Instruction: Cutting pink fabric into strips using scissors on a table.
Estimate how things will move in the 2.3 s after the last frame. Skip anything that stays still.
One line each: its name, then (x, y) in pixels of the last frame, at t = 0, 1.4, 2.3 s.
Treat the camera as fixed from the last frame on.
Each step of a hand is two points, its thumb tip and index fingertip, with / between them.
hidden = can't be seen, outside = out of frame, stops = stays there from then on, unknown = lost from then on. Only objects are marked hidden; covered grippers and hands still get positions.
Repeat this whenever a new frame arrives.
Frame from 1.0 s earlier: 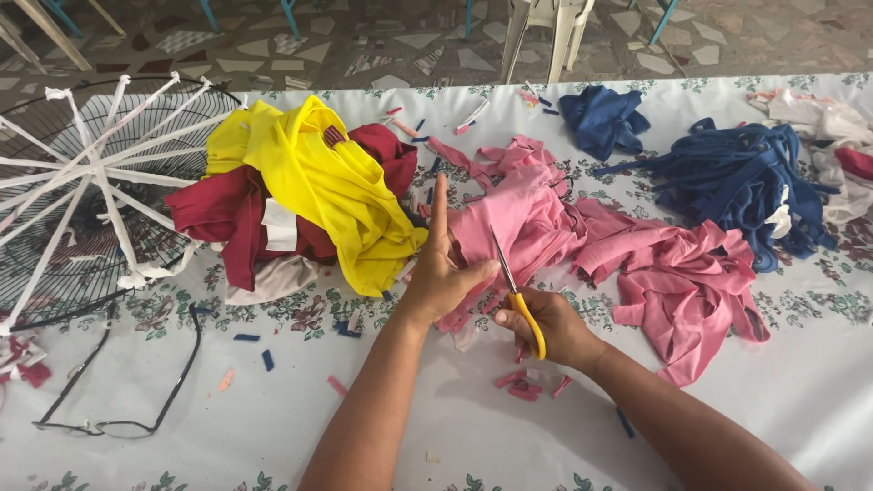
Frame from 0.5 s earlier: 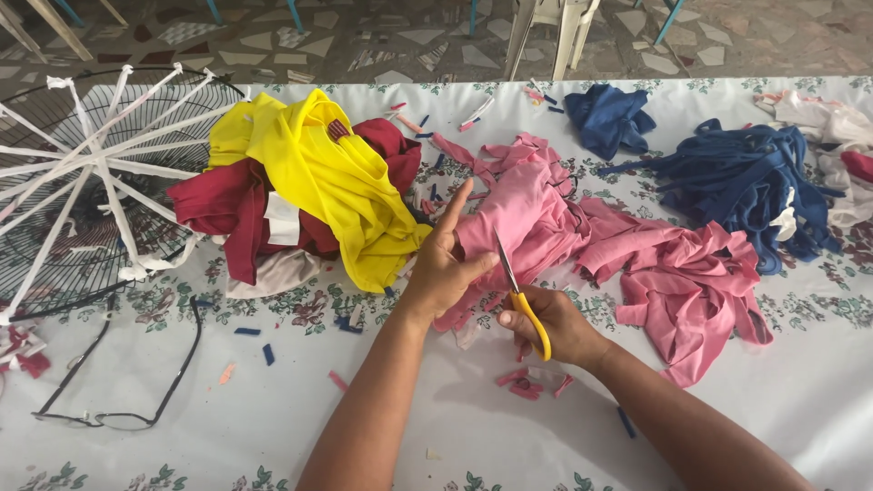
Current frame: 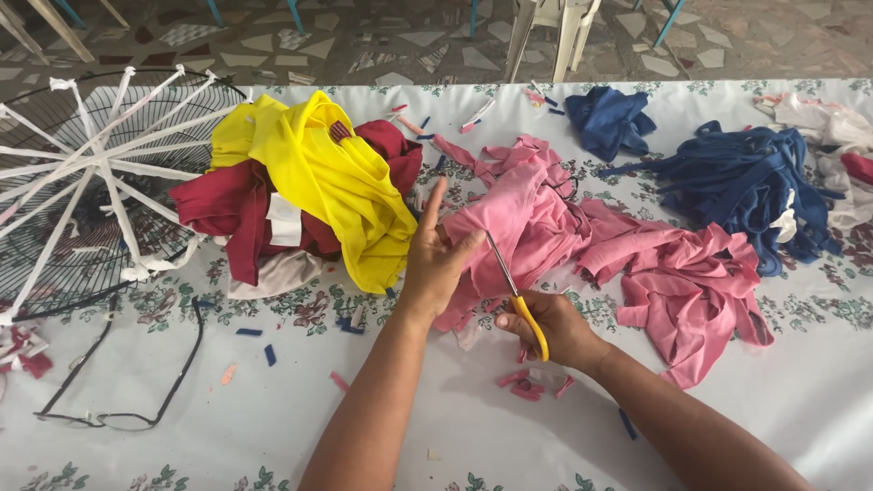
yellow-handled scissors: (517, 297) (533, 289) (518, 319)
left hand: (482, 235)/(438, 180) (471, 236)/(492, 247) (465, 228)/(451, 253)
right hand: (502, 324)/(507, 329) (514, 309)/(524, 318) (510, 352)/(521, 351)

